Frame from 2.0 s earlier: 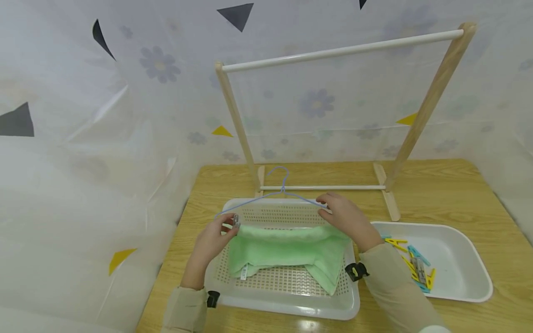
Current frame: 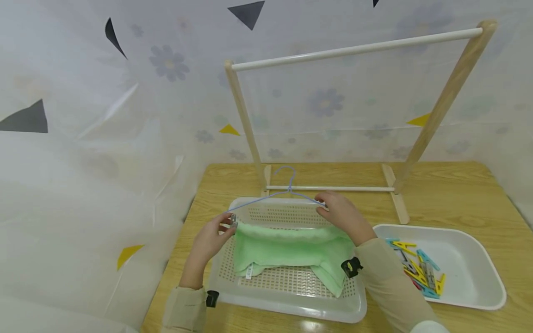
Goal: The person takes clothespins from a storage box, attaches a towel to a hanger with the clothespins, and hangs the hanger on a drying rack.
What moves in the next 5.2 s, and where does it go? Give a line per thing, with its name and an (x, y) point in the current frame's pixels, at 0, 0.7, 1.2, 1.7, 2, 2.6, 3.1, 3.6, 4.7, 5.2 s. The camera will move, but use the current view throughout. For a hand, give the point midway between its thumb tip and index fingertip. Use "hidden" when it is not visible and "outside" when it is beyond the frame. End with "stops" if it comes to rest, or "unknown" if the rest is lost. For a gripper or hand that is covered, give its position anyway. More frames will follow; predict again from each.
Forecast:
blue wire hanger: (290, 192) (290, 193) (290, 193) (292, 196) (292, 194) (292, 195) (290, 191) (284, 190) (279, 186) hidden
light green towel: (294, 250) (292, 250) (291, 250) (290, 252) (290, 253) (291, 254) (292, 253) (293, 250) (297, 234) hidden
right hand: (319, 205) (317, 203) (317, 205) (320, 208) (316, 206) (316, 208) (314, 205) (311, 201) (312, 193) unknown

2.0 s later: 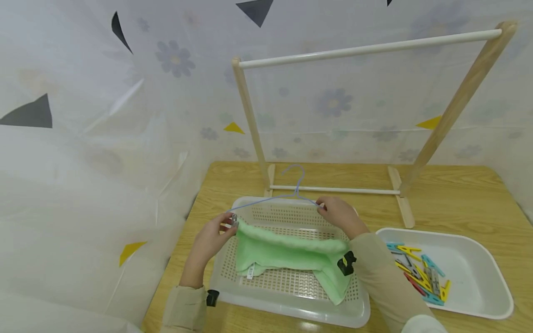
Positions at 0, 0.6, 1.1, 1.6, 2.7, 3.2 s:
blue wire hanger: (297, 195) (296, 196) (295, 191) (288, 190) (284, 187) hidden
light green towel: (293, 254) (294, 255) (295, 255) (297, 252) (301, 236) hidden
right hand: (320, 208) (320, 210) (319, 206) (316, 203) (318, 195) unknown

